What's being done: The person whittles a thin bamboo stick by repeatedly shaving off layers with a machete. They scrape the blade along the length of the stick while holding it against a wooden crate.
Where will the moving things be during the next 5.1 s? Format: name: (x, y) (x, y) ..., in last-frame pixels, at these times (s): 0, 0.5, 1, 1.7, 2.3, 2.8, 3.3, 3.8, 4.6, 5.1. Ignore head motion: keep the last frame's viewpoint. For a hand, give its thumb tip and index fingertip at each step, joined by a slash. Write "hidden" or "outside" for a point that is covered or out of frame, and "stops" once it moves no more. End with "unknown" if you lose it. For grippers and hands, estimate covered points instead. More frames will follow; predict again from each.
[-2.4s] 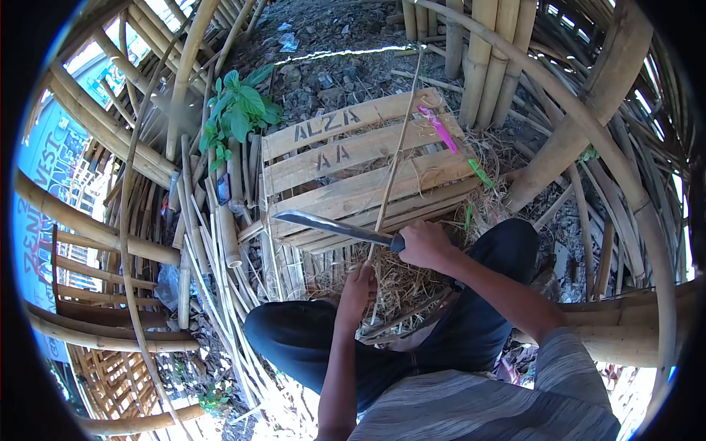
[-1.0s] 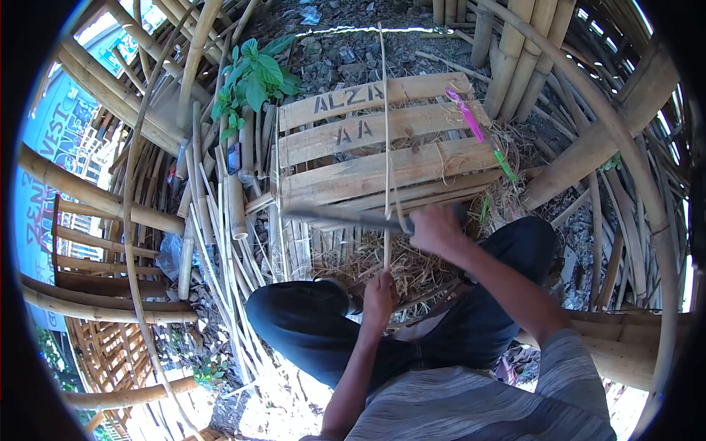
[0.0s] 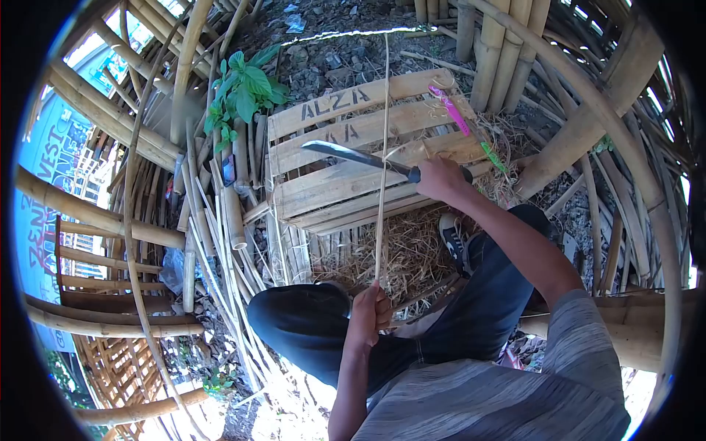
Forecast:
machete with dark handle: (386, 164) (385, 176) (384, 168) (369, 197) (376, 183) (377, 170) (375, 180) (357, 241) (365, 201) (378, 182)
thin bamboo stick: (384, 176) (375, 177) (381, 173) (373, 168) (368, 182) (364, 184) (365, 187) (364, 177) (365, 183) (371, 185)
left hand: (374, 282)/(376, 302) (366, 286)/(367, 305) (368, 280)/(370, 302) (363, 291)/(364, 311) (355, 316)/(355, 337) (351, 315)/(353, 338) (355, 318)/(358, 337) (351, 292)/(356, 308) (354, 302)/(354, 318) (348, 310)/(349, 325)
right hand: (424, 183)/(428, 179) (425, 196)/(426, 191) (417, 183)/(420, 177) (411, 212)/(412, 206) (416, 202)/(417, 198) (415, 187)/(417, 182) (415, 202)/(418, 198) (404, 251)/(405, 243) (408, 212)/(409, 207) (412, 209)/(415, 207)

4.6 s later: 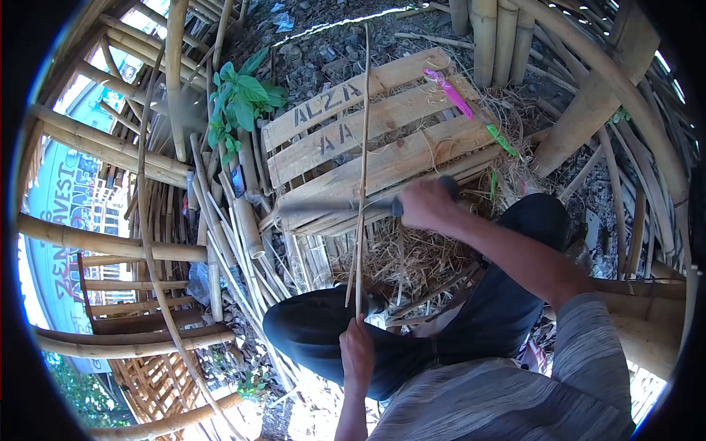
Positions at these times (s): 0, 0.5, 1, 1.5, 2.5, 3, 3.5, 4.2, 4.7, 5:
machete with dark handle: (366, 206) (377, 184) (367, 219) (363, 257) (366, 206) (374, 177) (369, 188) (360, 239) (364, 191) (362, 216)
thin bamboo stick: (363, 187) (369, 190) (365, 194) (371, 173) (374, 169) (362, 186) (360, 197) stops
left hand: (361, 312)/(364, 326) (356, 320)/(359, 334) (354, 322)/(358, 335) (362, 303)/(365, 321) (366, 242)/(374, 256) (355, 264)/(362, 282) (356, 270)/(362, 289) (359, 280)/(363, 301) stops
right hand: (412, 212)/(413, 206) (416, 209)/(420, 206) (417, 219)/(419, 211) (412, 247)/(408, 238) (411, 214)/(412, 206) (419, 186)/(420, 180) (408, 217)/(414, 214) (410, 228)/(411, 220) (407, 217)/(411, 216) (411, 221)/(413, 216)

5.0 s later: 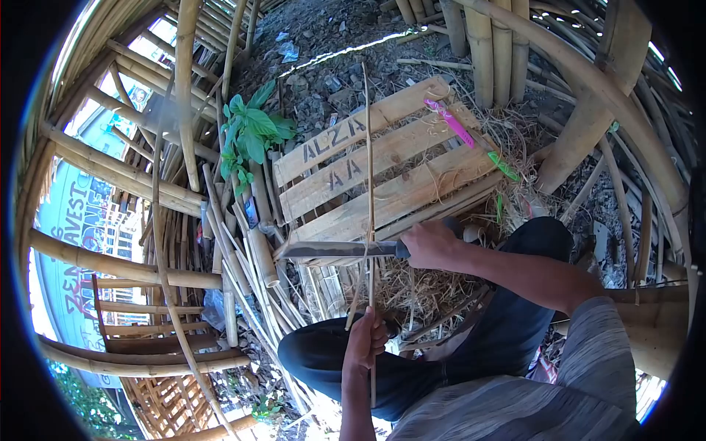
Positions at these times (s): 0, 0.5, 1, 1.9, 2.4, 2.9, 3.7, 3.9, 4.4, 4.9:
machete with dark handle: (371, 249) (378, 236) (373, 239) (376, 222) (374, 244) (379, 203) (393, 176) (391, 172) (376, 253) (408, 149)
thin bamboo stick: (372, 234) (376, 234) (373, 245) (376, 241) (376, 247) (382, 249) (383, 248) (388, 242) (383, 238) (400, 239)
left hand: (369, 309)/(375, 328) (374, 318)/(383, 334) (370, 325)/(379, 339) (377, 324)/(385, 340) (376, 328)/(382, 342) (381, 335)/(386, 352) (381, 344)/(386, 357) (382, 343)/(387, 358) (374, 345)/(378, 359) (371, 375)/(379, 384)
right hand: (417, 252)/(420, 247) (420, 244)/(421, 238) (416, 231)/(414, 224) (416, 216)/(417, 212) (420, 248)/(420, 240) (421, 195)/(419, 189) (431, 184)/(433, 179) (430, 169)/(428, 159) (422, 241)/(419, 234) (441, 153)/(444, 146)

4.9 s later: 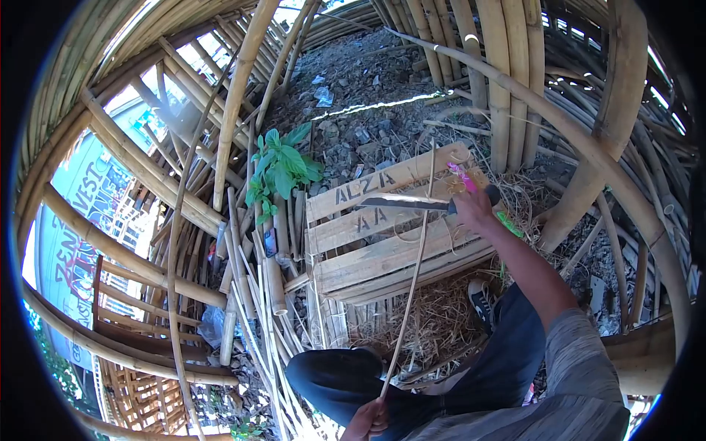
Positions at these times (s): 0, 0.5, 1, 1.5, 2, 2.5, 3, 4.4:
machete with dark handle: (430, 204) (435, 186) (386, 287) (389, 293) (400, 250) (407, 227) (412, 210) (410, 218)
thin bamboo stick: (415, 281) (393, 286) (388, 296) (386, 295) (387, 308) (392, 295) (391, 300) (402, 300)
left hand: (374, 401)/(380, 411) (367, 401)/(373, 409) (379, 386)/(383, 401) (377, 377)/(380, 393) (371, 391)/(373, 407) (375, 403)/(378, 416) (363, 420)/(364, 434) (377, 429)/(379, 440)
right hand: (458, 209)/(461, 204) (462, 207)/(467, 205) (427, 285)/(428, 280) (432, 287)/(431, 281) (436, 261)/(438, 256) (436, 238)/(439, 234) (444, 228)/(446, 225) (438, 230)/(445, 227)

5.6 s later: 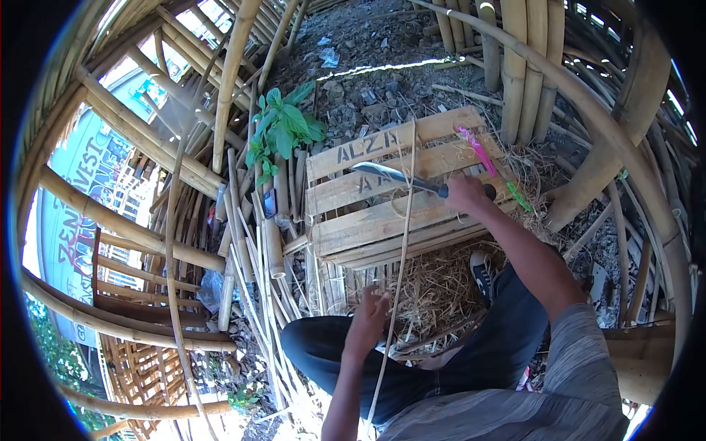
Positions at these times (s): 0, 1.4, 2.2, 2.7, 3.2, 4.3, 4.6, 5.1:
machete with dark handle: (422, 184) (407, 211) (437, 152) (408, 209) (397, 228) (387, 243) (392, 231) (389, 233)
thin bamboo stick: (402, 270) (398, 262) (345, 288) (376, 259) (377, 273) (372, 284) stops
left hand: (386, 297)/(379, 292) (384, 327)/(387, 341) (348, 354)/(355, 367) (370, 327)/(373, 343) (373, 339)/(376, 351) (364, 352)/(370, 366) (370, 361)/(377, 378) (368, 360)/(374, 375)
right hand: (451, 197)/(455, 195) (440, 229)/(444, 225) (470, 175)/(476, 174) (450, 216)/(449, 211) (435, 233)/(438, 226) (427, 251)/(428, 246) (430, 233)/(430, 228) (427, 249)/(430, 246)

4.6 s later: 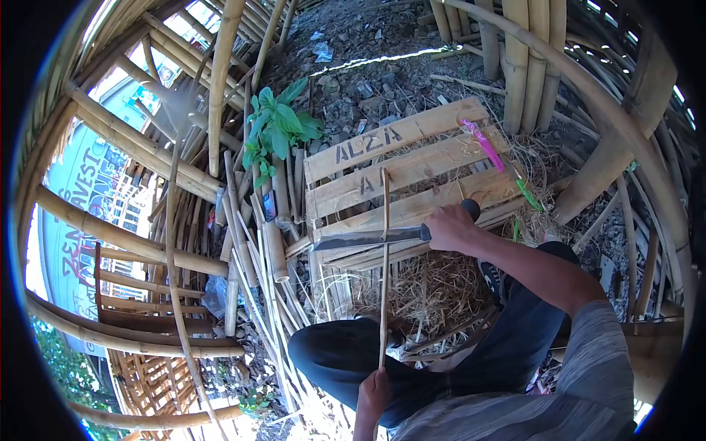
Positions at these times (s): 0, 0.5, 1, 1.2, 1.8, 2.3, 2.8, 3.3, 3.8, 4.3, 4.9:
machete with dark handle: (397, 234) (394, 236) (386, 277) (383, 294) (401, 236) (380, 289) (398, 231) (408, 218) (402, 219) (393, 278) (410, 198)
thin bamboo stick: (385, 291) (382, 291) (382, 290) (382, 291) (381, 305) (384, 303) (387, 305) (386, 310) (392, 309) (392, 294) (391, 308)
left hand: (379, 369)/(387, 385) (377, 368)/(384, 383) (378, 365)/(384, 380) (376, 367)/(382, 382) (371, 377)/(375, 391) (381, 351)/(382, 368) (382, 361)/(385, 378) (374, 368)/(374, 386) (382, 372)/(379, 389) (381, 365)/(385, 377) (376, 385)/(380, 397)
right hand: (437, 235)/(437, 229) (434, 253)/(438, 248) (434, 282)/(434, 275) (430, 292)/(430, 284) (437, 252)/(438, 246) (425, 292)/(424, 287) (434, 241)/(436, 236) (444, 224)/(445, 219) (441, 204)/(441, 204) (436, 269)/(432, 263) (449, 192)/(445, 184)

